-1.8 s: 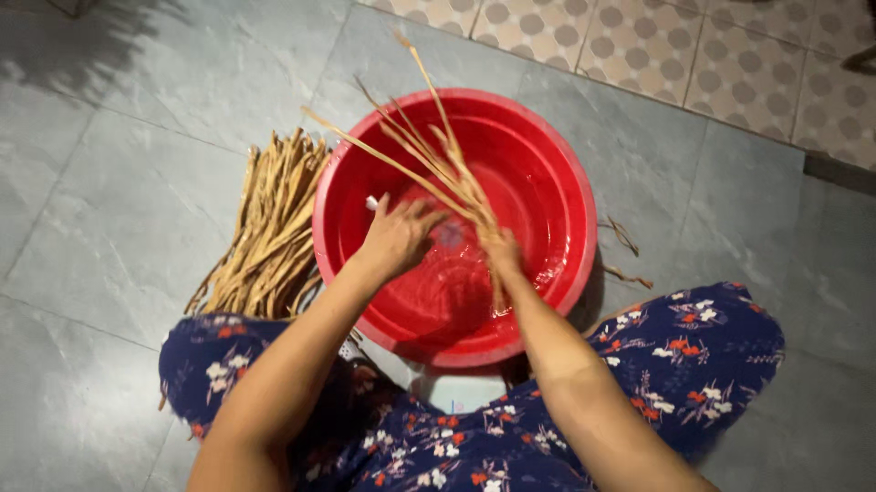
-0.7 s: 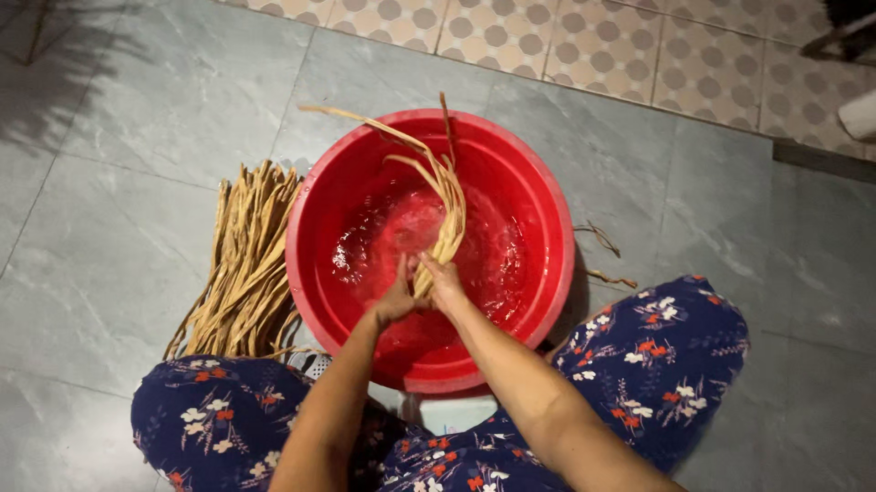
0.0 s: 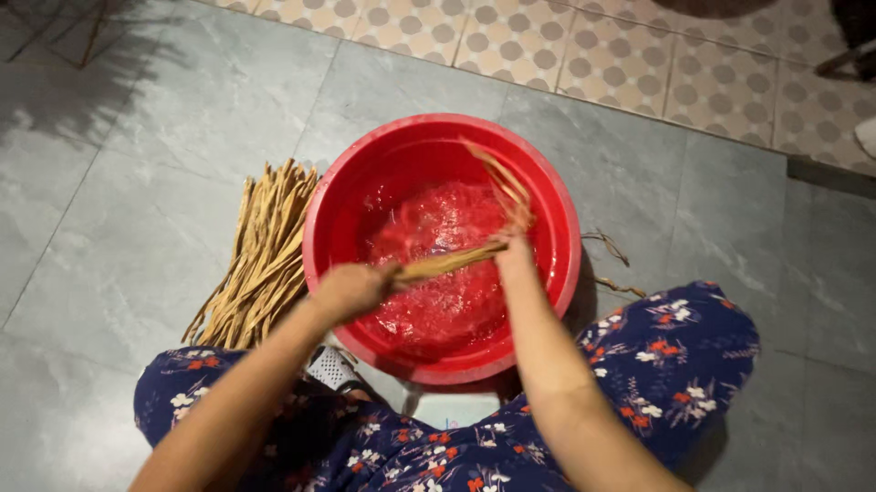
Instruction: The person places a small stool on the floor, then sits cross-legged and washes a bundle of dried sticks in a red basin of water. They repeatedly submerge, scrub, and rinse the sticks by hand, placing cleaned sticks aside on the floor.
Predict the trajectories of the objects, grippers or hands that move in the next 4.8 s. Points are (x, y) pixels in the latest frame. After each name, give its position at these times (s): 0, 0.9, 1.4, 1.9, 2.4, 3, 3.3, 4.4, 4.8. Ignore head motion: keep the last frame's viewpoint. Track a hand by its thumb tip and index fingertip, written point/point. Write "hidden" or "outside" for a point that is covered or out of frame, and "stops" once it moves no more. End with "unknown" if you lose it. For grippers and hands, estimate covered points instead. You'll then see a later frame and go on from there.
bundle of dried tan sticks: (472, 256) (456, 263) (400, 190) (441, 261) (429, 224) (394, 221) (410, 226) (448, 255) (425, 229)
left hand: (399, 286)/(391, 272) (407, 294)/(390, 296) (371, 257)/(377, 253) (390, 288)/(389, 285) (405, 267)/(401, 283) (340, 249)/(349, 260) (396, 265)/(397, 279) (440, 319)/(427, 338) (390, 287)/(383, 291)
right hand: (511, 220)/(508, 223) (519, 209)/(510, 220) (450, 221)/(422, 248) (544, 217)/(512, 234) (408, 246)/(399, 249) (529, 237)/(508, 238) (425, 238)/(402, 253) (428, 262)/(430, 261) (500, 251)/(489, 255)

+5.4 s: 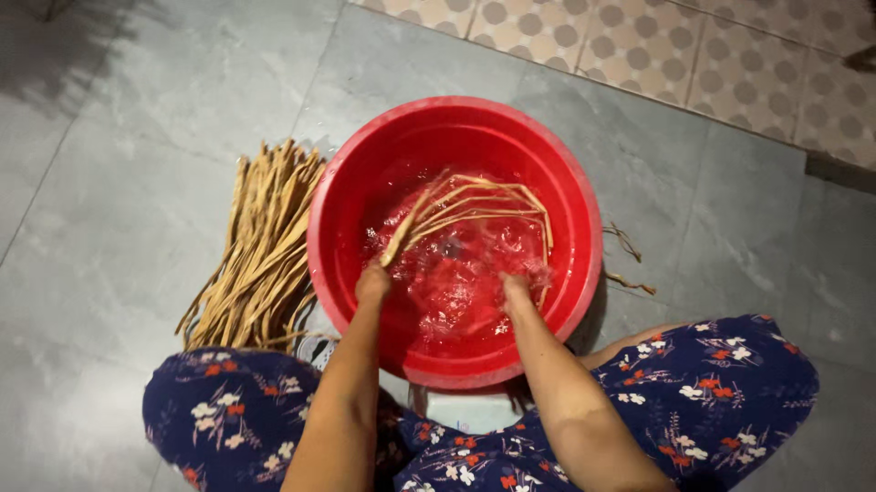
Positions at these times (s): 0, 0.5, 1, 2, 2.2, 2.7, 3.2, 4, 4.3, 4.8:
bundle of dried tan sticks: (445, 205) (436, 210) (476, 268) (436, 241) (390, 209) (462, 269) (417, 216) (413, 207) (463, 250) (443, 227)
left hand: (380, 263)/(381, 260) (457, 299)/(455, 295) (415, 296)/(411, 289) (383, 291)/(389, 281) (371, 260)/(368, 267) (425, 298)/(413, 303) (412, 261)/(396, 269) (388, 271)/(378, 268) (440, 319)/(422, 323) (403, 280)/(398, 276)
right hand: (493, 273)/(501, 265) (443, 270)/(448, 264) (531, 221)/(509, 224) (536, 214)/(514, 216) (462, 216)/(424, 232) (536, 213)/(506, 229) (434, 224)/(411, 235) (450, 228)/(429, 236) (441, 246)/(436, 249) (461, 229)/(441, 235)

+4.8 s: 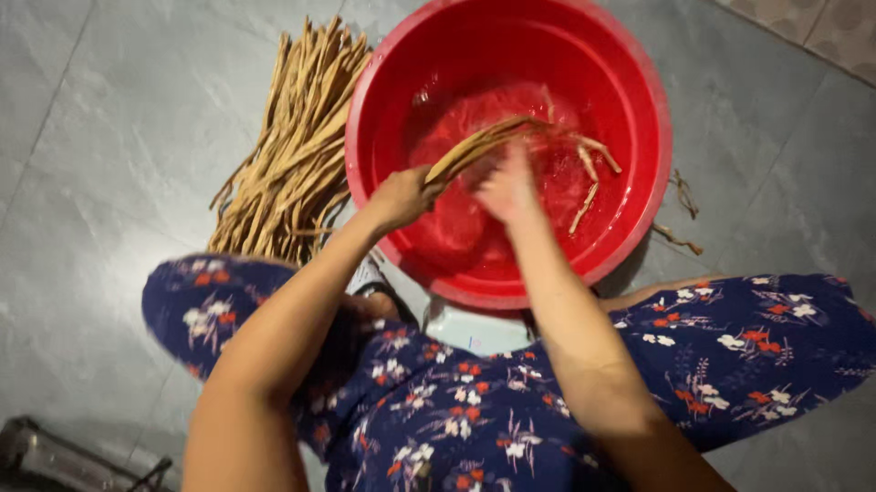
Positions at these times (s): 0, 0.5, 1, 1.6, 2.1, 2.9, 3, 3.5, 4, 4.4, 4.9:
bundle of dried tan sticks: (489, 138) (499, 126) (502, 118) (498, 110) (517, 188) (522, 196) (506, 200) (473, 113) (462, 172) (442, 103) (488, 190)
left hand: (438, 189)/(433, 185) (459, 170)/(450, 168) (465, 194)/(458, 184) (517, 199)/(516, 202) (479, 211)/(481, 212) (471, 236)/(459, 243) (453, 221)/(449, 222) (442, 188)/(436, 197) (388, 176)/(389, 186) (403, 160)/(400, 179) (432, 211)/(424, 225)
right hand: (508, 144)/(485, 149) (557, 146)/(534, 153) (476, 191)/(484, 178) (484, 164)/(479, 175) (579, 142)/(549, 151) (549, 151)/(537, 151) (576, 167)/(560, 166) (451, 150)/(432, 145) (570, 175)/(563, 173) (493, 144)/(462, 158) (545, 165)/(551, 159)

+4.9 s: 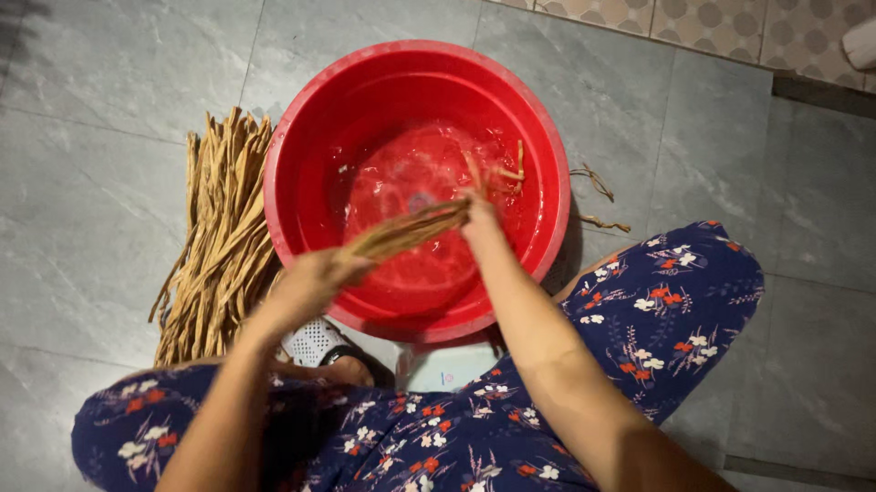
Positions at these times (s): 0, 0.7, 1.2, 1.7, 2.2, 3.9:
bundle of dried tan sticks: (418, 227) (432, 222) (424, 182) (432, 190) (434, 171) (713, 97)
left hand: (362, 261)/(360, 276) (412, 289)/(394, 295) (362, 236)/(357, 233) (386, 271)/(377, 273) (444, 228)/(435, 236) outside
right hand: (466, 190)/(470, 183) (419, 210)/(415, 209) (456, 223)/(468, 214) (441, 250)/(462, 241) (427, 196)/(418, 200) (696, 120)/(701, 119)

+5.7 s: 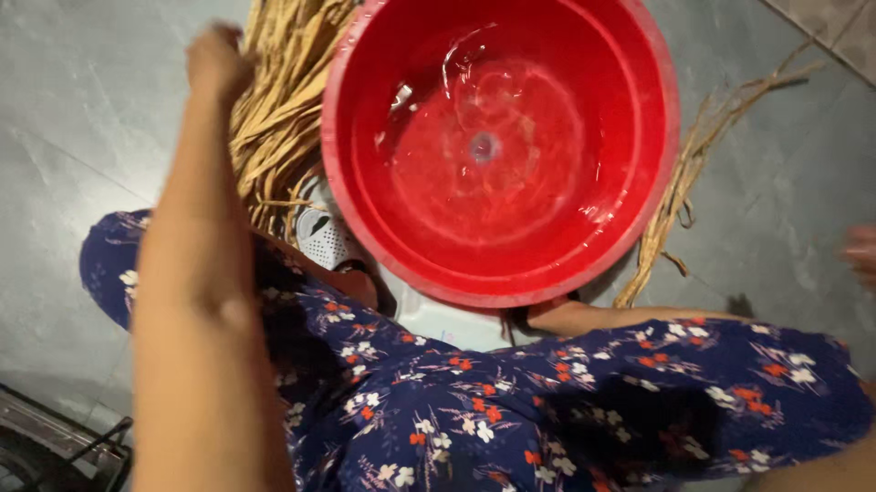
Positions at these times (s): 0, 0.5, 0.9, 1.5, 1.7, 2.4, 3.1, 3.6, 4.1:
bundle of dried tan sticks: hidden hidden hidden outside outside (451, 156) (443, 177) (500, 136) (521, 172)
left hand: (265, 49)/(242, 32) (277, 129)/(265, 108) (276, 131)/(269, 125) (198, 25)/(179, 17) outside (474, 140)/(460, 78) (481, 180)/(479, 176) (551, 133)/(525, 128) (552, 182)/(529, 169)
right hand: (815, 249)/(821, 223) (632, 209)/(632, 161) (601, 184)/(601, 144) (583, 185)/(580, 139) (581, 189)/(579, 139) (600, 188)/(602, 142) (568, 185)/(573, 153) (554, 77)/(543, 80) outside/(659, 3)

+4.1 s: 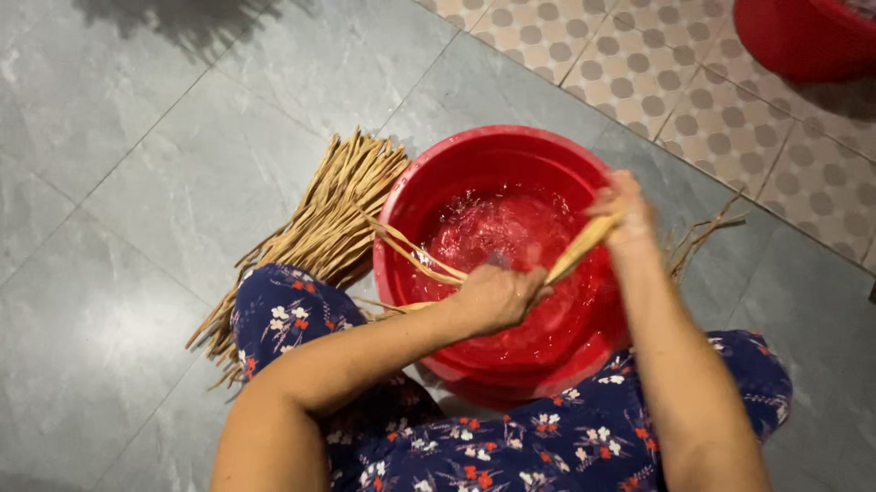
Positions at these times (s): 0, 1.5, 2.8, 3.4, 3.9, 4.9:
bundle of dried tan sticks: (520, 284) (525, 239) (514, 230) (524, 230) (512, 231) (546, 228)
left hand: (544, 289)/(526, 280) (545, 231)/(544, 251) (535, 215)/(546, 214) (537, 214)/(549, 215) (528, 214)/(541, 208) (566, 228)/(566, 226)
right hand: (616, 173)/(608, 176) (583, 189)/(574, 174) (567, 198)/(624, 150) (562, 193)/(561, 181) (549, 200)/(544, 195) (713, 162)/(651, 159)

